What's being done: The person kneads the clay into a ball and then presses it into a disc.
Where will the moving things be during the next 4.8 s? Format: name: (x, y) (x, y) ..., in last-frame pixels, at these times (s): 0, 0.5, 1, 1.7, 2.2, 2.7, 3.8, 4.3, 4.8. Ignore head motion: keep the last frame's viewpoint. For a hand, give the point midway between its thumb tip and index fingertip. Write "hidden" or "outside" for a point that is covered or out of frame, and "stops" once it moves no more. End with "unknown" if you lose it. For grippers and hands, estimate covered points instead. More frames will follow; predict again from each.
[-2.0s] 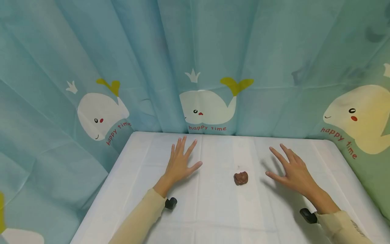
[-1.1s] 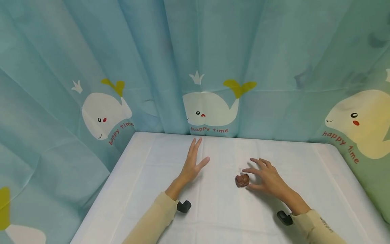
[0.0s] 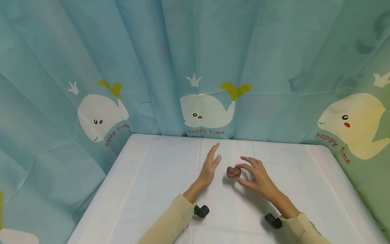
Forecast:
brown clay lump: (233, 172) (227, 173) (227, 173) (231, 176) (231, 177) (232, 178) (236, 181) (232, 180) (229, 179)
left hand: (220, 149) (225, 149) (221, 147) (224, 149) (226, 150) (229, 145) (233, 151) (231, 152) (219, 145)
right hand: (237, 175) (229, 175) (228, 170) (236, 157) (243, 155) (238, 159) (248, 151) (245, 153) (240, 155)

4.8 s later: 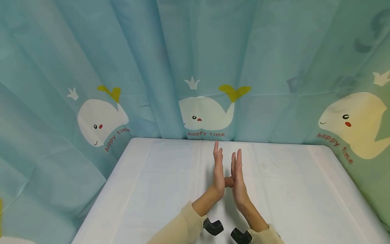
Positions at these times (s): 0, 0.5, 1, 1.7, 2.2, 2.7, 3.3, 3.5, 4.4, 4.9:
left hand: (219, 147) (231, 156) (227, 146) (222, 145) (224, 150) (225, 154) (223, 151) (227, 155) (222, 151) (221, 149)
right hand: (240, 157) (246, 152) (242, 158) (238, 157) (243, 152) (245, 150) (241, 151) (246, 145) (240, 148) (239, 151)

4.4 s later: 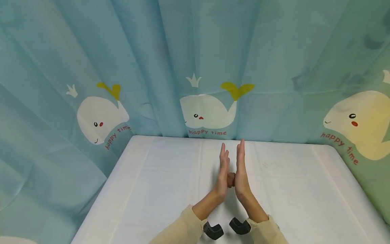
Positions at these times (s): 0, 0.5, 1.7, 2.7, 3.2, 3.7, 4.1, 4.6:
left hand: (224, 150) (223, 149) (232, 151) (221, 149) (227, 149) (225, 149) (219, 148) (223, 148)
right hand: (242, 148) (241, 151) (248, 146) (242, 151) (242, 152) (241, 151) (237, 155) (241, 152)

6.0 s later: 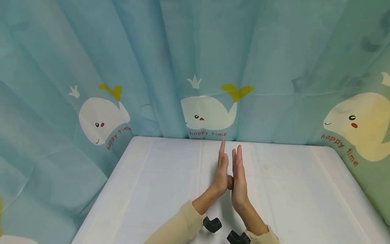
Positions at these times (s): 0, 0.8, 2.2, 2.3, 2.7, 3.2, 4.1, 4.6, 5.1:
left hand: (225, 147) (223, 147) (227, 150) (224, 148) (223, 144) (231, 151) (233, 150) (225, 140) (232, 148)
right hand: (241, 153) (240, 154) (244, 147) (241, 149) (238, 155) (243, 152) (248, 148) (242, 154) (250, 144)

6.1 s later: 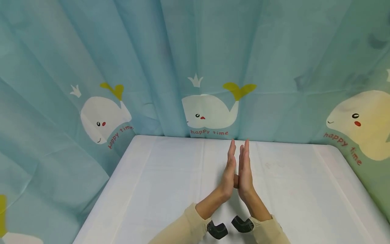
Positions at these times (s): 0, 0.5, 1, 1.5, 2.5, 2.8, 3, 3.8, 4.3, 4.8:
left hand: (233, 147) (227, 142) (227, 144) (226, 144) (226, 144) (227, 142) (225, 138) (221, 141) (226, 141) (228, 143)
right hand: (248, 147) (243, 151) (247, 148) (245, 149) (242, 144) (245, 144) (241, 150) (240, 148) (244, 144) (244, 146)

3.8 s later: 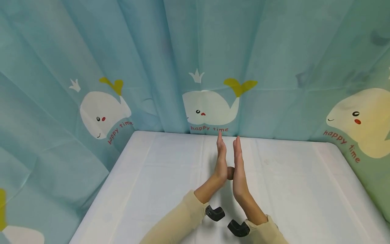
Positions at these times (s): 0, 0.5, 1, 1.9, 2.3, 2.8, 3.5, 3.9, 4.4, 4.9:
left hand: (222, 138) (227, 138) (229, 140) (222, 138) (226, 140) (219, 134) (225, 137) (231, 141) (232, 142) (229, 139)
right hand: (240, 145) (245, 141) (245, 143) (241, 144) (242, 142) (237, 148) (242, 147) (245, 145) (250, 144) (249, 145)

